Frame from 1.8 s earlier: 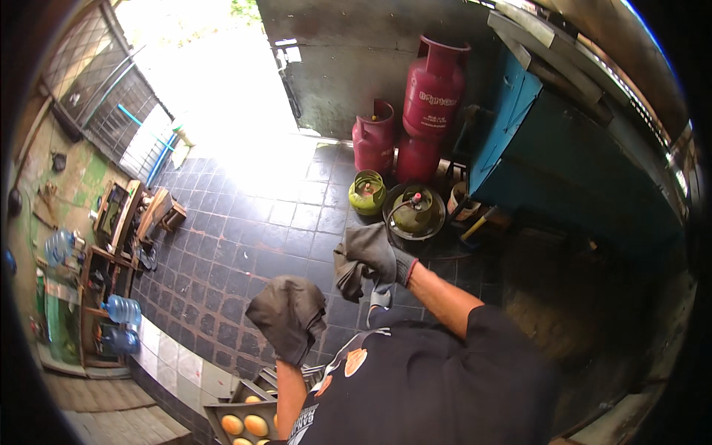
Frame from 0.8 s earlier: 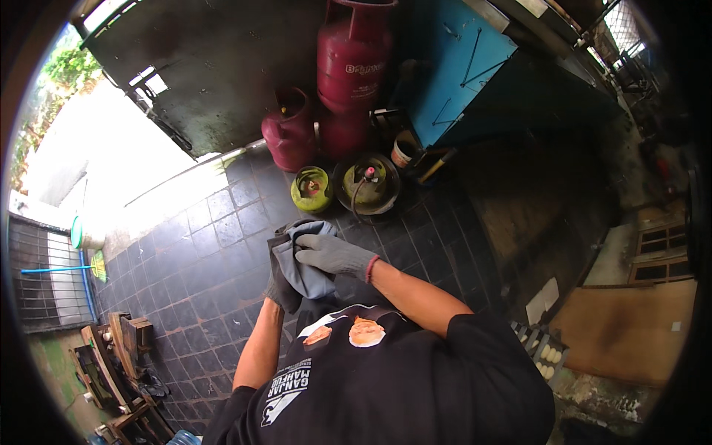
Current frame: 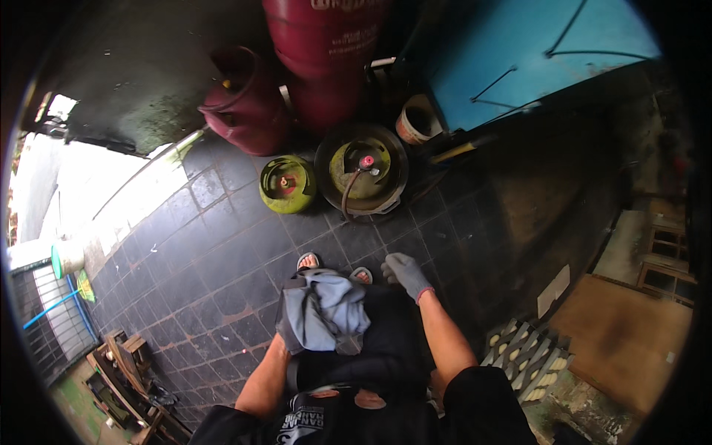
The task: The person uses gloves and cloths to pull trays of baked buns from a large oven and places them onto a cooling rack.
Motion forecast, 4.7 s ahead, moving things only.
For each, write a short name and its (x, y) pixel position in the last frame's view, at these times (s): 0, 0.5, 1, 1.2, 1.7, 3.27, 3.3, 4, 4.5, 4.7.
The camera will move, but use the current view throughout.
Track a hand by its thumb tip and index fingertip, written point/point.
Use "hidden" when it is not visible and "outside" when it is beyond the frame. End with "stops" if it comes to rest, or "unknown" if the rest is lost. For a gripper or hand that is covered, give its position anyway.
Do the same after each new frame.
blue-grey cloth: (325, 313) (327, 267) (322, 230) (323, 230) (326, 231) (336, 228) (337, 230) (352, 226) (334, 232) (328, 221)
left hand: (304, 286)/(312, 279) (308, 243)/(312, 237) (306, 223)/(309, 215) (305, 221)/(307, 214) (305, 222)/(305, 215) (327, 220)/(333, 214) (329, 220)/(335, 212) (335, 215)/(343, 207) (330, 218)/(342, 210) (325, 213)/(327, 201)
right hand: (388, 255)/(384, 262) (394, 155)/(388, 155) (385, 152)/(384, 145) (387, 152)/(387, 144) (395, 165)/(395, 156) (392, 154)/(390, 149) (391, 153)/(389, 149) (398, 163)/(395, 155) (393, 151)/(392, 142) (398, 161)/(397, 151)

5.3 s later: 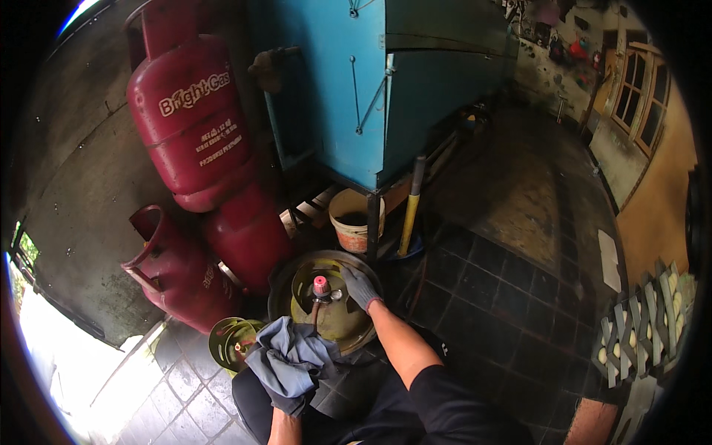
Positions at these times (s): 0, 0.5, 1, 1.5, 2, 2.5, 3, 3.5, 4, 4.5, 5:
blue-grey cloth: (291, 358) (292, 358) (290, 363) (286, 363) (279, 371) (284, 362) (326, 403) (395, 374) (497, 297) (572, 187) (601, 156)
green gas cylinder with regulator and hose: (327, 300) (328, 303) (327, 305) (325, 302) (324, 305) (338, 301) (338, 290) (338, 290) hidden hidden hidden
left hand: (270, 349)/(285, 334) (275, 360)/(285, 349) (275, 363)/(284, 354) (273, 366)/(282, 357) (262, 364)/(271, 357) (278, 343)/(287, 340) (314, 389)/(324, 393) (416, 331)/(420, 343) (457, 309)/(446, 325) (579, 186)/(578, 198) (604, 151)/(604, 160)
right hand: (343, 269)/(342, 265) (342, 274)/(339, 269) (345, 277)/(343, 271) (334, 269)/(333, 265) (328, 271)/(326, 269) (334, 266)/(335, 262) (385, 344)/(390, 346) outside (557, 444)/outside (602, 381)/(595, 390) (616, 344)/(610, 357)

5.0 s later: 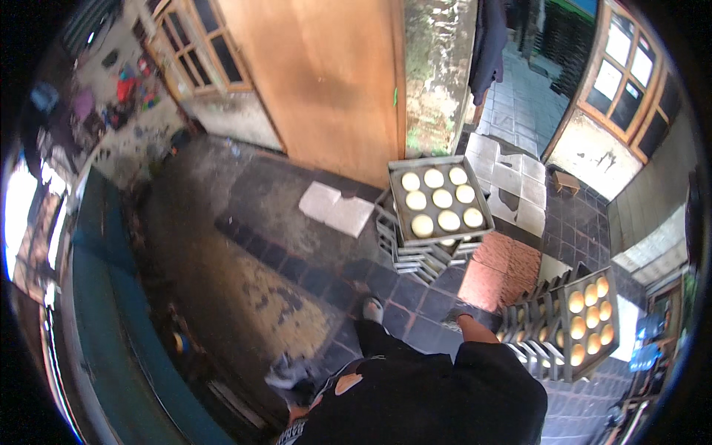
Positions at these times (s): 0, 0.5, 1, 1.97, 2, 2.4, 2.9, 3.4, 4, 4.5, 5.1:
dark grey-brown cloth: hidden hidden hidden (190, 135) (188, 135) (175, 143) (150, 138) (148, 138) (134, 133) (127, 135) (133, 124)
blue-grey cloth: (291, 373) (246, 285) (210, 145) (188, 125) (187, 125) (181, 120) (162, 113) (166, 123) (155, 117) (139, 130) (135, 142)
left hand: (283, 360)/(289, 355) (248, 248)/(252, 247) (215, 138)/(212, 136) (185, 129)/(189, 126) (184, 128)/(188, 125) (167, 145)/(175, 140) (144, 139)/(152, 137) (144, 136)/(149, 140) (130, 135)/(133, 131) (125, 135)/(126, 135) (131, 125)/(131, 127)
right hand: (440, 322)/(445, 323) (298, 238)/(300, 237) (299, 163)/(297, 167) (191, 124)/(189, 124) (190, 124)/(188, 125) (180, 110)/(179, 114) (163, 105)/(161, 110) (163, 120)/(160, 128) (152, 121)/(151, 120) (135, 132)/(136, 134) (132, 145)/(134, 147)

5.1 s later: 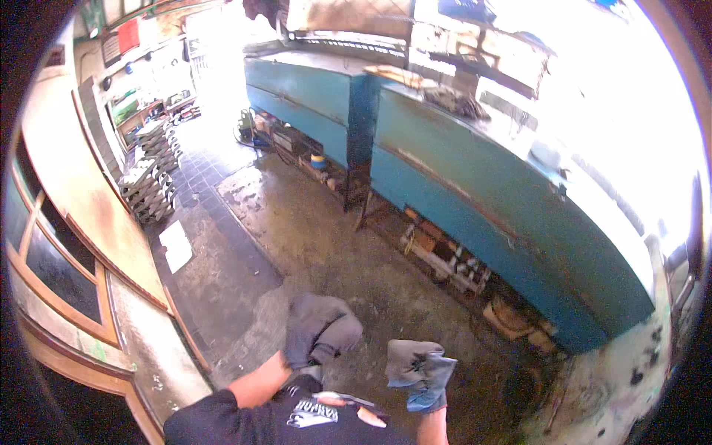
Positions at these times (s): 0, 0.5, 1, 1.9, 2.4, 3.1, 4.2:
dark grey-brown cloth: (323, 329) (218, 245) (196, 230) (145, 171) (135, 159) (126, 148) (161, 114)
blue-grey cloth: (419, 373) (309, 292) (260, 206) (190, 157) (164, 146) (153, 136) (180, 117)
left hand: (349, 334)/(351, 334) (230, 245)/(236, 246) (203, 225)/(201, 215) (142, 168)/(146, 164) (134, 154)/(140, 152) (125, 146)/(129, 146) (165, 116)/(167, 110)
right hand: (422, 351)/(412, 349) (310, 268)/(300, 277) (255, 198)/(252, 202) (185, 149)/(181, 161) (162, 143)/(160, 148) (150, 137)/(149, 136) (182, 114)/(182, 116)

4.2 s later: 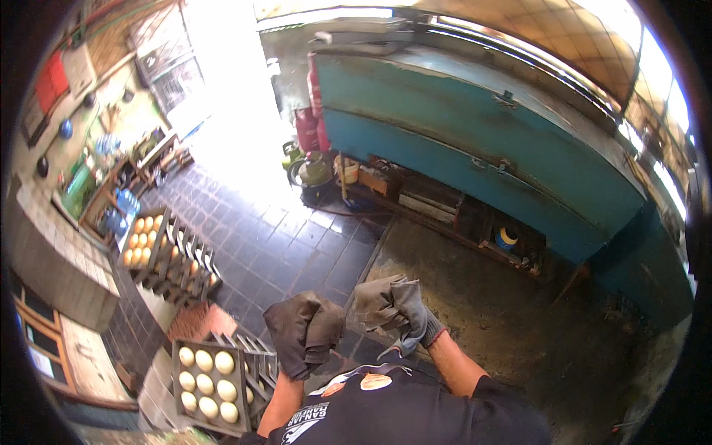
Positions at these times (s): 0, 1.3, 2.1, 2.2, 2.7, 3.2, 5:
dark grey-brown cloth: (305, 330) (469, 163) (460, 202) (465, 209) (456, 228) (375, 251) (480, 238)
blue-grey cloth: (386, 308) (491, 186) (491, 168) (492, 171) (463, 192) (401, 149) (535, 231)
lower teal oven door: (467, 184) (477, 196) (448, 204) (448, 204) (430, 204) (387, 181) (387, 181)
metal tray of nine baked buns: hidden hidden (377, 123) (377, 123) (377, 123) (363, 118) (354, 149)
metal tray of nine baked buns: hidden hidden (437, 153) (437, 153) (437, 153) (430, 145) (432, 171)
metal tray of nine baked buns: hidden hidden (487, 171) (487, 171) (487, 171) (487, 171) (510, 191)
metal tray of nine baked buns: hidden hidden hidden hidden (545, 200) (545, 200) (562, 221)
left hand: (333, 331)/(319, 305) (479, 154)/(474, 153) (452, 195)/(462, 195) (454, 197)/(464, 197) (456, 213)/(459, 217) (372, 247)/(376, 251) (478, 231)/(476, 227)
right hand: (390, 295)/(379, 294) (491, 176)/(493, 176) (484, 152)/(485, 156) (488, 159)/(491, 158) (455, 186)/(457, 182) (392, 152)/(396, 147) (528, 229)/(532, 226)

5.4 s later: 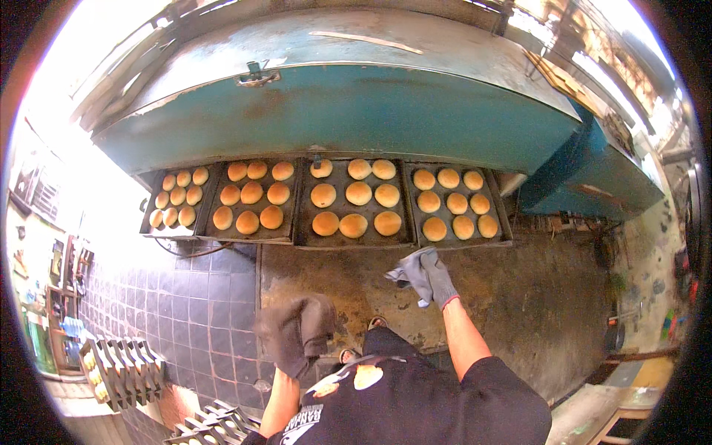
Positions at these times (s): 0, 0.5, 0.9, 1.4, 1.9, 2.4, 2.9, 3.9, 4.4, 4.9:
dark grey-brown cloth: (298, 332) (252, 240) (223, 120) (228, 158) (264, 254) (221, 299) (196, 249) (151, 375) (134, 338) (143, 245)
blue-grey cloth: (414, 274) (376, 221) (285, 87) (327, 226) (327, 384) (286, 343) (252, 258) (230, 406) (208, 382) (222, 259)
upper teal oven door: (317, 113) (317, 113) (293, 119) (290, 136) (312, 193) (346, 190) stops
metal tray of nine baked buns: (178, 198) (178, 198) (178, 198) (178, 198) (178, 198) hidden hidden (129, 313) (112, 270) (134, 190)
metal tray of nine baked buns: (251, 195) (251, 195) (251, 195) (251, 195) (251, 195) hidden hidden (207, 349) (186, 315) (218, 180)
left hand: (307, 315)/(307, 304) (259, 225)/(260, 212) (241, 98)/(242, 101) (235, 131)/(242, 142) (240, 221)/(276, 230) (206, 270)/(230, 284) (186, 236)/(191, 236) (146, 362)/(147, 364) (127, 323)/(126, 327) (137, 228)/(137, 230)
right hand: (418, 258)/(419, 255) (373, 198)/(365, 200) (276, 71)/(292, 77) (336, 205)/(331, 207) (349, 375)/(342, 371) (294, 322)/(291, 322) (251, 250)/(253, 252) (234, 395)/(231, 393) (206, 369)/(209, 366) (225, 233)/(223, 237)

